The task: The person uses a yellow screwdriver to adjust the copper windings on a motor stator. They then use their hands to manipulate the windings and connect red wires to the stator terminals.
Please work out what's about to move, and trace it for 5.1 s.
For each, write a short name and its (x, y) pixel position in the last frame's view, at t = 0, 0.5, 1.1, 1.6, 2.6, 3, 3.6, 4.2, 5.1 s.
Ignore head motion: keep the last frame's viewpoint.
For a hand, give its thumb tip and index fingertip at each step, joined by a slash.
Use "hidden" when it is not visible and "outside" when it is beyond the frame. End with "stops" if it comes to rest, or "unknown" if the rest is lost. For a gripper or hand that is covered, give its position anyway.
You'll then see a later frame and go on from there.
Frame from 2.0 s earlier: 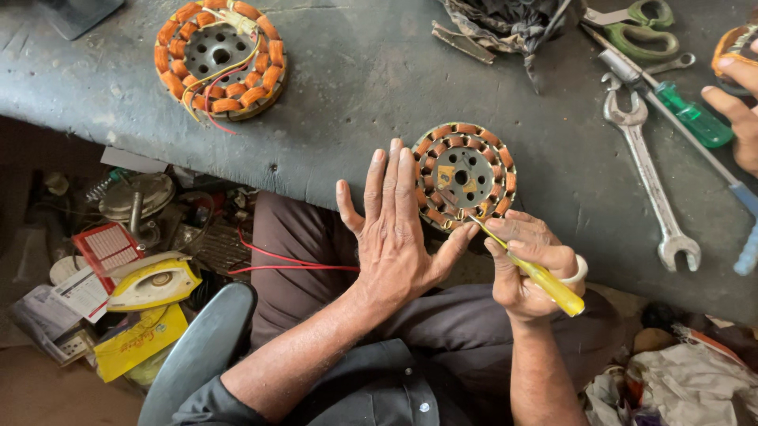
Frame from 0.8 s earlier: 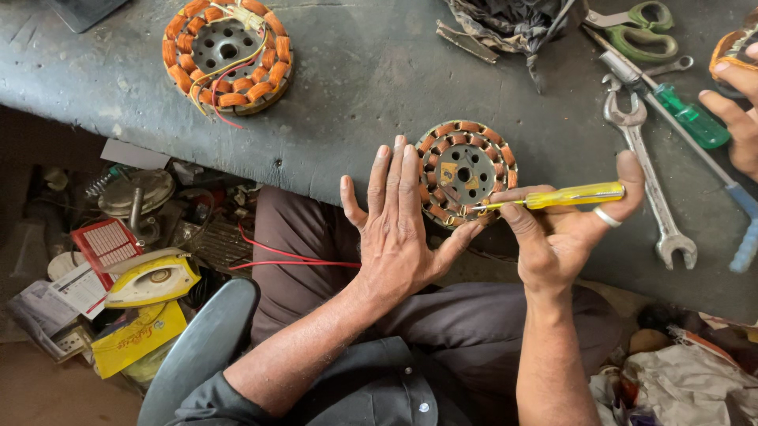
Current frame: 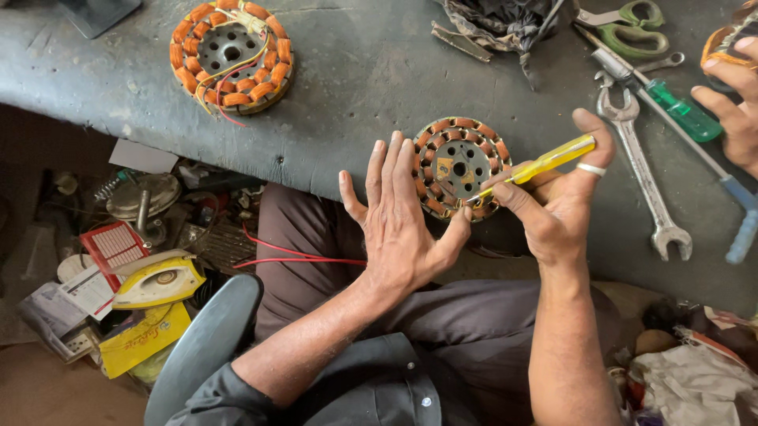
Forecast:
yellow screwdriver: (535, 168) (526, 160) (529, 160) (576, 157) (610, 142) stops
motor stator with dark copper windings: (459, 169) (458, 171) (466, 167) (475, 169) (475, 169) (475, 169) (475, 169) (475, 169) (470, 161)
left hand: (464, 215)/(404, 141) (467, 211)/(420, 130) (474, 212)/(428, 152) (438, 119)/(417, 85) (539, 73)/(536, 52) (534, 72)/(531, 46) (541, 69)/(540, 50) (530, 97)/(534, 87) (488, 145)/(510, 134)
right hand: (497, 184)/(580, 124) (491, 183)/(565, 114) (504, 182)/(573, 111) (568, 172)/(618, 112) (527, 191)/(534, 187) (510, 215)/(506, 194) (536, 196)/(544, 197) (518, 194)/(512, 179) (506, 197)/(509, 186)

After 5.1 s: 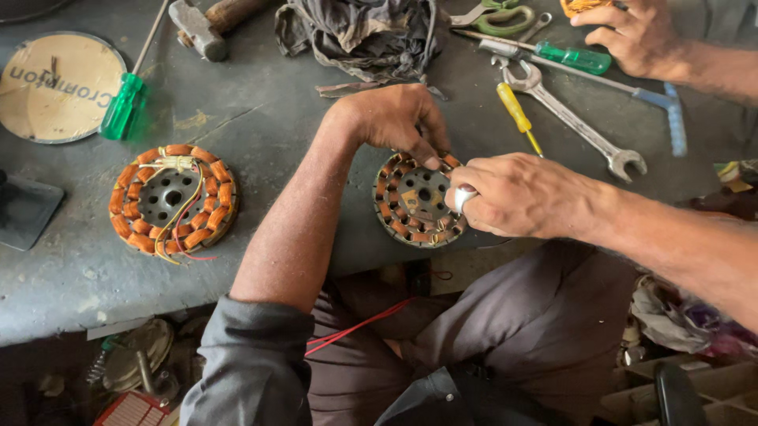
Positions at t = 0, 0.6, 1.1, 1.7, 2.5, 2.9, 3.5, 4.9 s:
motor stator with dark copper windings: (424, 195) (430, 197) (429, 197) (429, 197) (427, 195) (421, 205) (417, 148) (375, 189)
left hand: (432, 172)/(444, 152) (435, 158)/(440, 140) (421, 102)/(413, 91) (429, 123)/(418, 112) (439, 165)/(416, 149) (464, 170)/(445, 152) (443, 109)/(436, 102) (438, 227)/(453, 192)
right hand: (470, 212)/(468, 202) (544, 253)/(546, 248) (467, 242)/(470, 215) (464, 220)/(469, 215) (466, 233)/(472, 203) (461, 238)/(467, 208) (468, 166)/(476, 158) (419, 246)/(406, 247)

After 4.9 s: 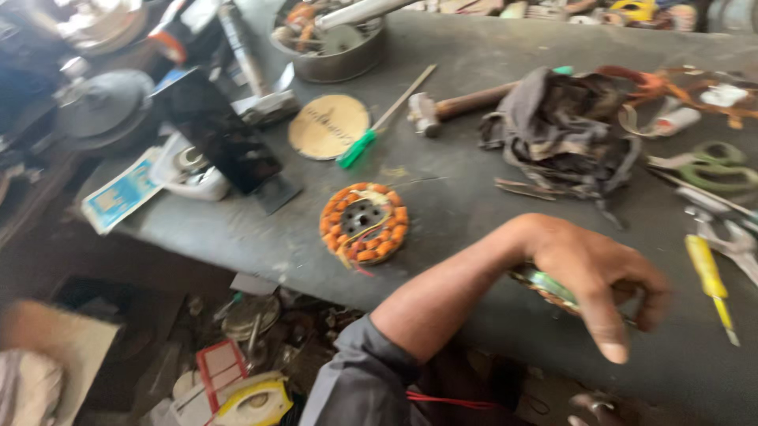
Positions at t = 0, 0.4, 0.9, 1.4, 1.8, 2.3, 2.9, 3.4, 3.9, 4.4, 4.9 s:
motor stator with dark copper windings: (557, 291) (564, 300) (600, 296) (587, 300) (581, 281) (595, 264) (600, 274) (608, 273) stops
grey cloth rag: (563, 133) (563, 133) (589, 96) (583, 107) (575, 123) stops
folded piece of sandpaper: (526, 189) (526, 189) (526, 189) (526, 189) (591, 178) (665, 369) (624, 327) (617, 315) (624, 332) (599, 317) (623, 338)
left hand: (613, 358)/(639, 333) (600, 364)/(632, 329) (638, 369)/(663, 337) (633, 362)/(665, 337) (653, 330)/(678, 315) (645, 230)/(648, 235) (663, 249)/(661, 248) (673, 249)/(667, 246) (672, 252)/(665, 248) stops
right hand: (570, 365)/(553, 357) (679, 256)/(682, 225) (646, 90)/(637, 69) unknown

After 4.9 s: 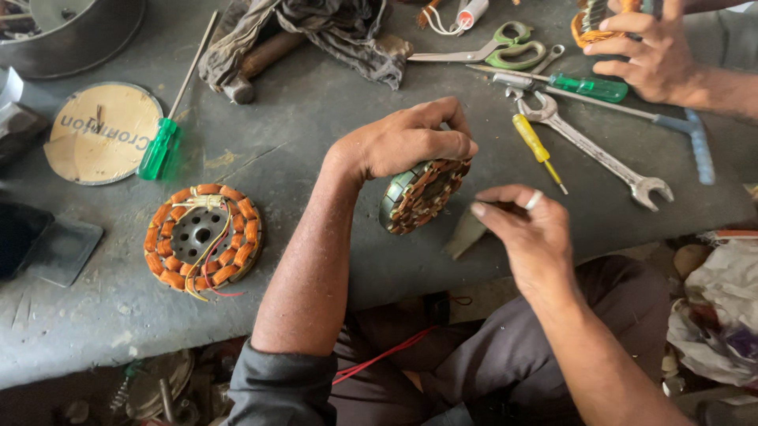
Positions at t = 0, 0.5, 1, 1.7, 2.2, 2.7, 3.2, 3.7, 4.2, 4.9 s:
motor stator with dark copper windings: (424, 192) (426, 194) (422, 191) (412, 192) (437, 201) stops
folded piece of sandpaper: (467, 233) (445, 226) (466, 233) (493, 239) (500, 227) (499, 240) (488, 211) (469, 218) (487, 212) (486, 222)
left hand: (467, 147)/(462, 145) (468, 149)/(462, 147) (461, 143)/(457, 143) (447, 152)/(444, 140) (471, 171)/(478, 151) (472, 164)/(477, 155) (469, 156)/(471, 150) (469, 158)/(469, 153) stops
right hand: (477, 209)/(482, 197) (455, 193)/(469, 179) (466, 203)/(473, 196) (485, 211)/(495, 190) (507, 225)/(499, 216) (505, 241)/(497, 227) (492, 219)/(468, 214) (476, 229)/(461, 220) (495, 218)/(488, 219) (482, 220)/(471, 227)

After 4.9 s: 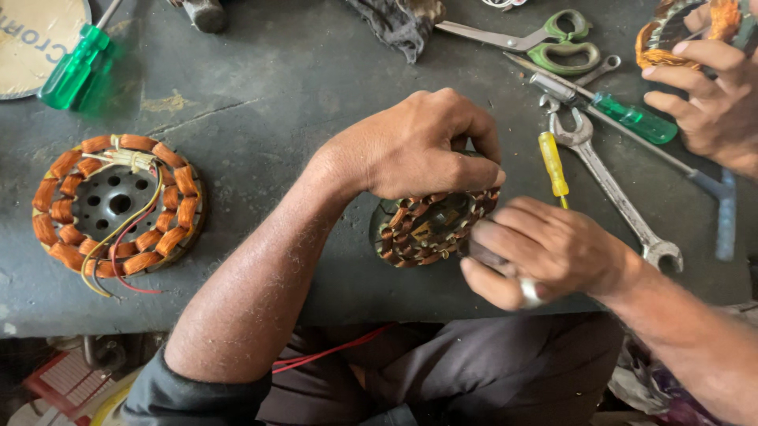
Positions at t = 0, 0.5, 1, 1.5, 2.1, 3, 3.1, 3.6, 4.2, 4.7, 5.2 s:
folded piece of sandpaper: (486, 253) (474, 240) (487, 249) (507, 243) (481, 257) (494, 240) (488, 239) (476, 243) (475, 225) (471, 231) (525, 209)
left hand: (490, 175)/(485, 166) (493, 177)/(488, 167) (495, 177)/(490, 167) (496, 178)/(494, 164) (499, 178)/(495, 160) (495, 175)/(494, 159) (495, 175)/(494, 159) (496, 176)/(491, 157) (488, 169)/(486, 156) (487, 174)/(486, 161) (501, 185)/(492, 175)
right hand: (481, 249)/(469, 258) (491, 249)/(483, 249) (479, 244)/(466, 255) (524, 253)/(507, 241) (478, 237)/(495, 219) (486, 243)/(513, 224) (481, 240)/(508, 221) (480, 228)/(519, 212) (470, 230)/(497, 239) (459, 247)/(476, 247) (533, 240)/(530, 236)

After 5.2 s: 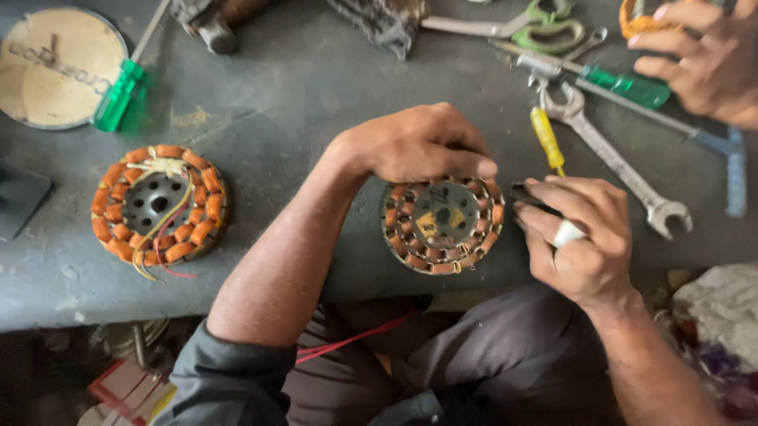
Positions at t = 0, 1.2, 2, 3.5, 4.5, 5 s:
folded piece of sandpaper: (527, 194) (548, 197) stops
red wire: (353, 336) (353, 336) (353, 336) (323, 345) (407, 385) (444, 312)
red wire: (353, 340) (353, 340) (353, 340) (328, 345) (448, 381) (473, 315)
left hand: (489, 167)/(485, 162) (490, 281)/(466, 255) (459, 250)/(446, 242) (307, 340)/(261, 344) outside (485, 403)/(483, 377)
right hand: (529, 217)/(523, 211) (499, 228)/(504, 226) (482, 221)/(488, 220) (435, 370)/(439, 370) outside (473, 411)/(480, 371)

